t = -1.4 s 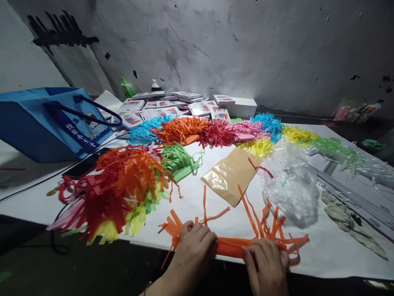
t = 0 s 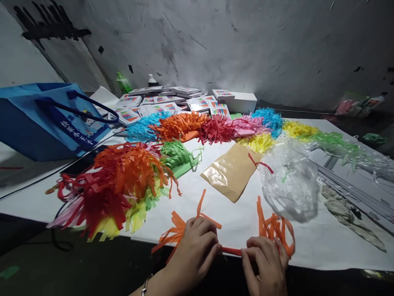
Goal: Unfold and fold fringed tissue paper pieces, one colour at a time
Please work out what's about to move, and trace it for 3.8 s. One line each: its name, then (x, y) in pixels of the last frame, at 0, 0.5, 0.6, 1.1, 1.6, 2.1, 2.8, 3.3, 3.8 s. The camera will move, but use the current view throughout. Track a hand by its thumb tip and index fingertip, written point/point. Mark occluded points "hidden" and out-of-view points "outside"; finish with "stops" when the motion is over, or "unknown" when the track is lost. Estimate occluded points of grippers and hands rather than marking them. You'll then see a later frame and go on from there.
orange fringed tissue sheet: (231, 251) (229, 278) (233, 294) outside outside (256, 266) (235, 236) (233, 234) (232, 244)
left hand: (217, 244)/(217, 252) (220, 268)/(227, 276) (228, 292)/(233, 295) outside outside (235, 264)/(244, 264) (223, 232)/(225, 234) (220, 226)/(222, 229) (227, 239)/(225, 245)
right hand: (249, 250)/(245, 256) (249, 279)/(236, 273) (252, 291)/(238, 286) outside outside (279, 285)/(263, 273) (248, 238)/(242, 246) (249, 232)/(242, 237) (238, 255)/(232, 241)

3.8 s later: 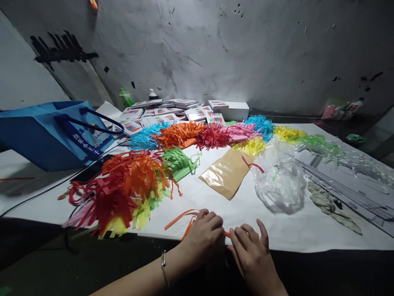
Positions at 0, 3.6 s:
orange fringed tissue sheet: (227, 234) outside
left hand: (223, 232)/(221, 237) outside/(228, 293)

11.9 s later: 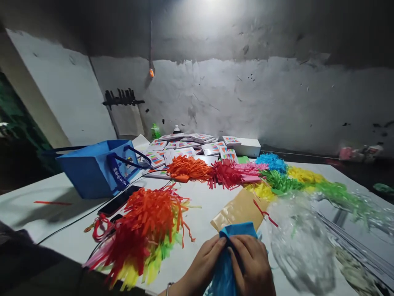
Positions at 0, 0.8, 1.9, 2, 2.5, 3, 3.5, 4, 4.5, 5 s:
stack of blue fringed tissue: (229, 257) (231, 295) outside outside stops
left hand: (228, 238)/(238, 244) (227, 266)/(234, 269) (226, 262)/(232, 268) (226, 261)/(232, 267) (228, 264)/(234, 270) (228, 265)/(234, 273) (229, 265)/(234, 274) (228, 267)/(234, 275) stops
right hand: (234, 251)/(229, 241) (230, 272)/(238, 265) (232, 268)/(227, 281) (232, 268)/(228, 281) (231, 274)/(229, 284) (231, 275)/(229, 287) (230, 277)/(230, 287) stops

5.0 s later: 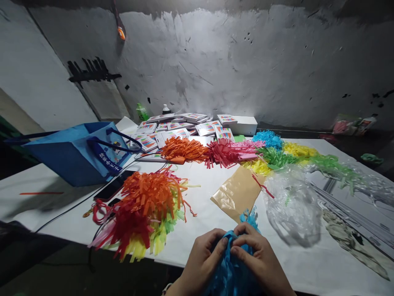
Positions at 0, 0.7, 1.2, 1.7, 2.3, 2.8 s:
right hand: (230, 248)/(230, 255) (230, 246)/(230, 255) (231, 245)/(230, 256) (231, 246)/(230, 256) (232, 245)/(233, 257) (244, 241)/(239, 242)

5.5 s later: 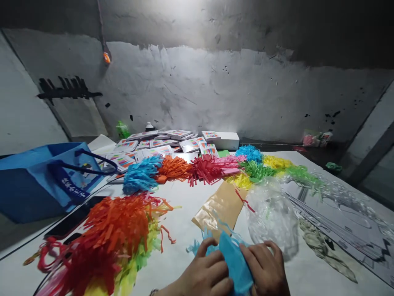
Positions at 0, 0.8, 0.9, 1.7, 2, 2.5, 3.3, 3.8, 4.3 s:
blue fringed tissue sheet: (234, 261) (256, 270) (274, 262) (223, 264) (221, 267) (223, 271) (223, 272) (220, 269) (228, 277)
left hand: (226, 276)/(229, 287) (256, 291)/outside outside outside/(225, 289) (203, 286)/(213, 286) (212, 292)/(215, 292) outside/(215, 290) (210, 281)/(211, 291) (210, 286)/(215, 294)
right hand: (256, 265)/(241, 248) (280, 259)/(268, 240) (305, 250)/(292, 232) (231, 285)/(228, 270) (238, 291)/(231, 283) (238, 290)/(234, 294) (235, 295)/outside (229, 286)/(222, 283) (269, 291)/(261, 268)

